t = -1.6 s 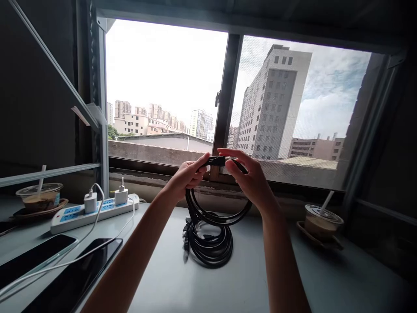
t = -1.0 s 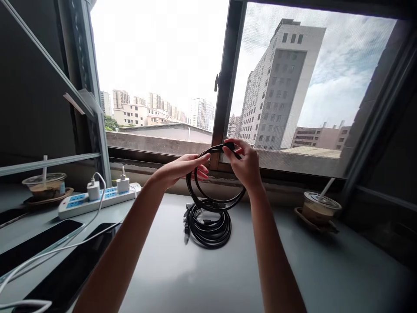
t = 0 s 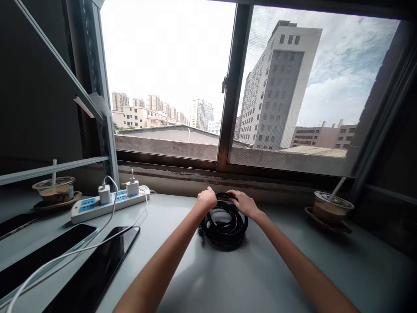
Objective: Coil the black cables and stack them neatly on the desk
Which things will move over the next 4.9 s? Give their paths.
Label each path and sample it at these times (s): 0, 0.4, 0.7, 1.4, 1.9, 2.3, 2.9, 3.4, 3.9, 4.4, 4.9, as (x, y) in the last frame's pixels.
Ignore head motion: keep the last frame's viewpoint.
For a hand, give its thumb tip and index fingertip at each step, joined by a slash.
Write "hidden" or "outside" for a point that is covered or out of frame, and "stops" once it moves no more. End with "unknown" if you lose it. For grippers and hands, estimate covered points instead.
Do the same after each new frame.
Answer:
left hand: (216, 200)/(213, 193) (230, 212)/(227, 192) (246, 251)/(235, 226) (227, 244)/(232, 232) (233, 242)/(228, 228) (235, 237)/(227, 223) (237, 232)/(225, 227) (202, 188)/(203, 198) (195, 195)/(199, 205) (188, 205)/(188, 213) (190, 206)/(189, 211)
right hand: (230, 199)/(226, 194) (229, 205)/(225, 199) (231, 205)/(227, 199) (234, 207)/(233, 206) (234, 205)/(234, 210) (235, 205)/(233, 202) (237, 205)/(235, 206) (250, 211)/(252, 217) (250, 211)/(253, 217) (249, 211)/(254, 218) (251, 211)/(251, 211)

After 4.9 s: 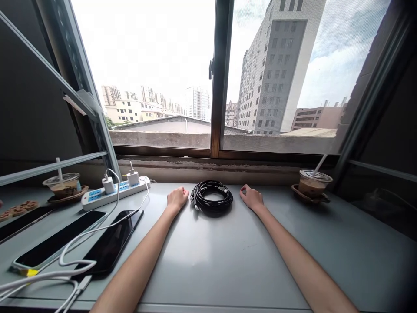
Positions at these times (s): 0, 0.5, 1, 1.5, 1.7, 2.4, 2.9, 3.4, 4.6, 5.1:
black cable with plugs: (212, 195) (212, 195) (212, 195) (212, 195) (211, 197) (189, 194) (165, 195) (164, 192) (212, 182) (235, 232)
pile of coiled black cables: (212, 203) (212, 203) (212, 203) (212, 203) (211, 203) (188, 200) (163, 201) (163, 199) (168, 199) (168, 199)
left hand: (186, 192)/(185, 196) (186, 193)/(185, 198) (218, 201)/(218, 204) (223, 211)/(226, 210) (224, 208)/(222, 199) (205, 207)/(198, 196) (185, 198)/(179, 190) (181, 187)/(180, 192) (229, 206)/(227, 203) (252, 262)/(248, 258)
right hand: (242, 192)/(243, 192) (241, 193)/(243, 196) (239, 193)/(243, 196) (238, 194)/(243, 197) (239, 194)/(243, 198) (239, 195)/(244, 198) (241, 194)/(244, 200) (240, 194)/(244, 198) (239, 185)/(237, 195) (212, 190)/(208, 194)

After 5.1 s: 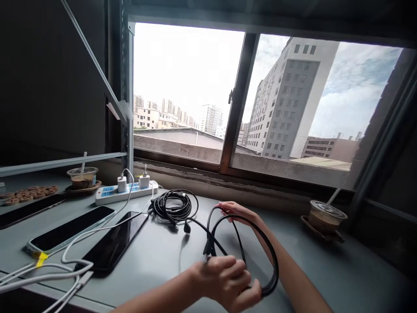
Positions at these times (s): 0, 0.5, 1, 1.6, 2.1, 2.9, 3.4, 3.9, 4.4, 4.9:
black cable with plugs: (241, 252) (245, 257) (236, 243) (236, 243) (236, 243) (236, 243) (236, 243) (234, 239) (232, 191) (245, 167)
left hand: (257, 289)/(253, 284) (260, 289)/(250, 281) (224, 225)/(215, 226) (215, 218)/(208, 225) (216, 217)/(210, 225) (214, 218)/(210, 227) (213, 213)/(210, 224) (214, 216)/(212, 224) (212, 138)/(214, 149) (216, 143)/(217, 161)
right hand: (220, 204)/(215, 208) (237, 210)/(234, 211) (247, 210)/(243, 211) (249, 217)/(247, 216) (250, 218)/(247, 216) (250, 218)/(247, 217) (249, 216)/(246, 216) (225, 229)/(225, 213) (224, 186)/(217, 180) (246, 156)/(246, 148)

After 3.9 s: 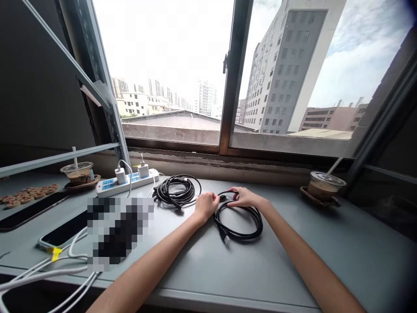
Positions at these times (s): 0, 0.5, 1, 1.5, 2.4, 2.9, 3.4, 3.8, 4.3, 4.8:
black cable with plugs: (238, 217) (235, 173) (247, 145) (252, 144) (241, 137) (237, 133) (246, 147) (265, 137) (282, 126) (278, 131)
left hand: (216, 197)/(216, 204) (207, 117)/(211, 129) (213, 122)/(215, 142) (237, 140)/(232, 149) (181, 103)/(191, 118) (165, 117)/(154, 133) (193, 110)/(189, 130) (244, 146)/(237, 150) (212, 134)/(202, 146) (201, 119)/(195, 139)
right hand: (229, 207)/(227, 193) (225, 168)/(217, 162) (246, 134)/(246, 125) (233, 148)/(230, 132) (255, 132)/(257, 128) (293, 144)/(299, 134) (295, 121)/(285, 125) (317, 108)/(302, 116) (352, 117)/(364, 125) (353, 122)/(365, 111)

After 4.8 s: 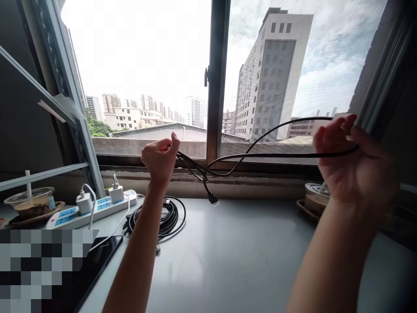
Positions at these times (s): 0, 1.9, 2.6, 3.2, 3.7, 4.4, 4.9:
black cable with plugs: (261, 152) (250, 140) (215, 193) (227, 190) (232, 174) (222, 163) (228, 154)
left hand: (174, 134)/(169, 158) (170, 141)/(172, 153) (155, 135)/(155, 151) (180, 123)/(181, 150) (210, 148)/(194, 136) (202, 134)/(194, 161) (201, 143)/(191, 161)
right hand: (349, 134)/(363, 121) (361, 125)/(330, 121) (235, 148)/(223, 161) (233, 139)/(223, 152) (241, 147)/(239, 129) (230, 142)/(232, 152) (236, 150)/(240, 144)

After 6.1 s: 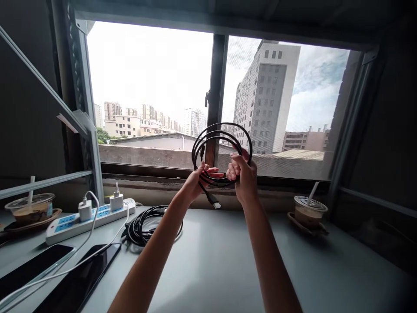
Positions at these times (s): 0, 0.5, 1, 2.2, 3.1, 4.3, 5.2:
black cable with plugs: (222, 157) (219, 159) (232, 171) (228, 176) (238, 185) (223, 192) (224, 195)
left hand: (208, 160)/(208, 170) (198, 149)/(197, 165) (217, 160)/(208, 177) (202, 152)/(193, 172) (219, 167)/(220, 175) (214, 154)/(207, 180) (212, 193)/(211, 202)
right hand: (232, 155)/(233, 148) (235, 155)/(257, 128) (242, 155)/(249, 132) (248, 151)/(246, 144) (247, 154)/(245, 154) (245, 153)/(229, 148) (232, 175)/(234, 175)

